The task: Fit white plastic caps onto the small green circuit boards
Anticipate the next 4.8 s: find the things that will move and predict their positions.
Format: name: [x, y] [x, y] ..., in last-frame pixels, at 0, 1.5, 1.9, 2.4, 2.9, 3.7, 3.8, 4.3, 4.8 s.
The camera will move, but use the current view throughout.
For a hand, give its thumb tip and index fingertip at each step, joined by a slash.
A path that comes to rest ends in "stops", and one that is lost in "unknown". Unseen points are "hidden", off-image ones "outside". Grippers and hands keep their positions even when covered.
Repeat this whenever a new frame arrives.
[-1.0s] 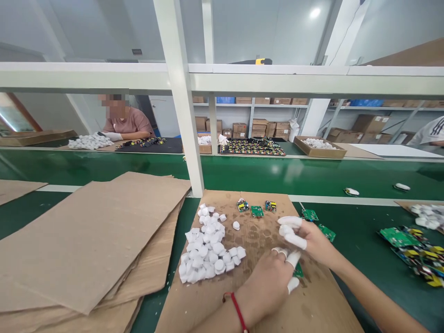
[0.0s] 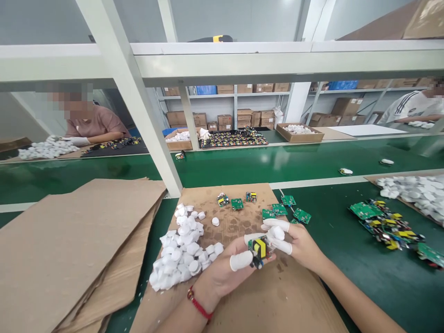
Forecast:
small green circuit board: [258, 251] [248, 230] [256, 236] [259, 235] [267, 243] [259, 233] [257, 234] [261, 238] [266, 249]
white plastic cap: [275, 235] [278, 235] [273, 239] [281, 228] [282, 238] [269, 242] [268, 241] [274, 242] [280, 250]
left hand: [252, 254]/[269, 238] [245, 222]/[249, 218] [257, 233]/[261, 225] [261, 238]/[260, 225] [268, 252]/[270, 234] [259, 234]/[260, 221] [255, 227]/[259, 222] [263, 238]/[260, 224] [268, 254]/[273, 236]
right hand: [269, 239]/[261, 224] [269, 237]/[262, 234] [271, 241]/[261, 236] [280, 230]/[276, 215] [281, 242]/[280, 235] [266, 241]/[263, 244] [266, 241]/[262, 243] [272, 242]/[266, 237] [279, 259]/[270, 241]

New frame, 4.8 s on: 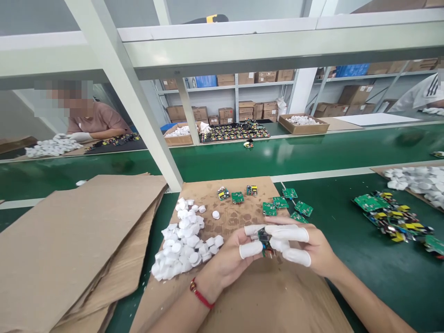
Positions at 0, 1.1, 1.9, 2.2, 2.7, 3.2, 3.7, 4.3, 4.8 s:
small green circuit board: [265, 242] [277, 266] [281, 264] [281, 263] [275, 254] [283, 265] [284, 270] [275, 258] [273, 257]
white plastic cap: [279, 243] [290, 278] [293, 271] [290, 266] [283, 254] [292, 271] [292, 275] [284, 262] [281, 255]
left hand: [266, 247]/[272, 229] [274, 289]/[283, 253] [281, 285]/[289, 252] [285, 289]/[284, 240] [281, 266]/[284, 239] [282, 287]/[284, 239] [285, 292]/[285, 260] [273, 270]/[286, 262] [273, 260]/[285, 258]
right hand: [278, 253]/[268, 234] [299, 301]/[263, 244] [297, 283]/[272, 261] [286, 281]/[272, 271] [282, 270]/[265, 256] [306, 282]/[270, 269] [304, 281]/[275, 267] [298, 254]/[263, 250] [294, 250]/[260, 249]

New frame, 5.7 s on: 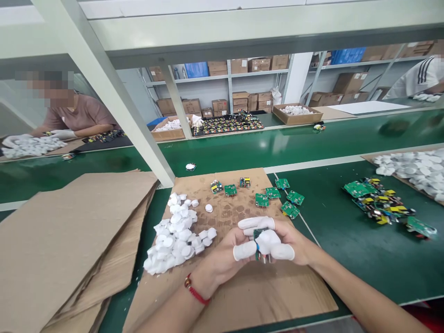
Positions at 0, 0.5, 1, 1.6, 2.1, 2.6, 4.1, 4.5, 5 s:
small green circuit board: [262, 246] [260, 253] [258, 254] [260, 249] [263, 252] [264, 245] [272, 251] [272, 246] [262, 248]
white plastic cap: [268, 241] [268, 249] [264, 247] [265, 241] [270, 249] [270, 244] [278, 253] [278, 247] [268, 241]
left hand: [258, 248]/[271, 238] [256, 254]/[274, 244] [248, 251]/[271, 233] [253, 243]/[267, 238] [258, 251]/[276, 227] [264, 247]/[274, 235] [272, 259]/[277, 258] [277, 258]/[278, 251] [263, 237]/[273, 235]
right hand: [273, 249]/[242, 230] [280, 248]/[246, 232] [282, 253]/[246, 233] [269, 254]/[249, 229] [274, 254]/[256, 237] [271, 251]/[251, 235] [279, 261]/[263, 256] [271, 267]/[264, 254] [273, 242]/[256, 230]

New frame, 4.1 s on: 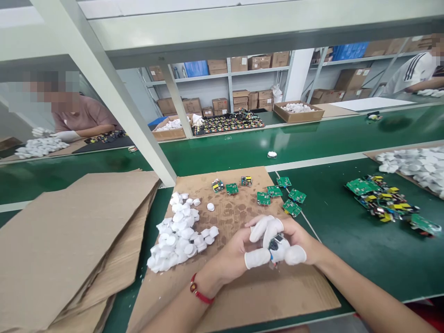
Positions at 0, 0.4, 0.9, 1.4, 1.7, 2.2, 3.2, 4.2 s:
small green circuit board: [275, 248] [274, 244] [265, 245] [262, 251] [254, 243] [250, 240] [265, 243] [270, 153]
white plastic cap: [281, 250] [280, 244] [270, 239] [271, 245] [262, 236] [262, 240] hidden [270, 156]
left hand: [275, 256]/[279, 255] [280, 255]/[280, 249] [266, 235]/[275, 233] [261, 230]/[276, 243] [252, 216]/[273, 237] [278, 244]/[282, 245] [269, 236]/[268, 237] [276, 262]/[274, 231]
right hand: [282, 258]/[266, 253] [274, 264]/[267, 251] [275, 239]/[258, 227] [279, 239]/[258, 227] [263, 255]/[248, 218] [258, 255]/[245, 232] [255, 255]/[241, 226] [266, 152]/[269, 152]

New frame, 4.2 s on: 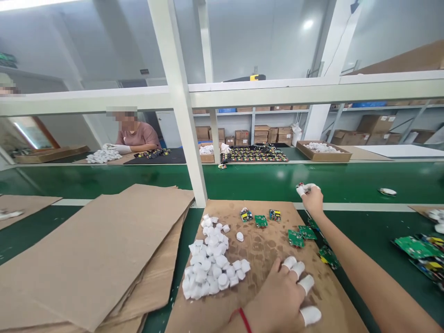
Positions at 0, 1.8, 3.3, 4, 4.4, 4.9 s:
small green circuit board: [302, 189] [415, 200] stops
white plastic cap: [301, 191] [415, 198] stops
small green circuit board: [261, 221] hidden [277, 242] [278, 247] [285, 253] [283, 248]
white plastic cap: [240, 237] [242, 229] [313, 245] [305, 243] [306, 251] [314, 242]
right hand: [297, 187]/[299, 188] [243, 229]/[248, 226] [312, 239]/[303, 239] [302, 248]/[294, 232] [301, 254]/[292, 241] [309, 244]/[303, 232]

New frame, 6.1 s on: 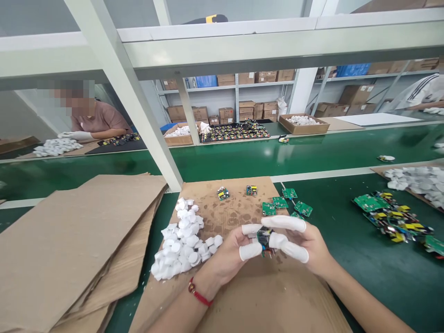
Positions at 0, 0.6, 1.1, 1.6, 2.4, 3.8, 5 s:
small green circuit board: [266, 240] [275, 272] [276, 266] [277, 265] [274, 249] [281, 278] [278, 266]
white plastic cap: [277, 240] [290, 279] [287, 274] [285, 273] [279, 247] [288, 290] [282, 271]
left hand: [266, 248]/[270, 228] [272, 293]/[284, 270] [277, 280]/[284, 256] [280, 282]/[281, 269] [281, 254]/[285, 249] [278, 296]/[287, 269] [282, 271]/[278, 265]
right hand: [276, 246]/[268, 226] [287, 282]/[265, 264] [303, 283]/[269, 257] [283, 277]/[265, 266] [277, 251]/[263, 254] [300, 290]/[270, 278] [281, 282]/[268, 271]

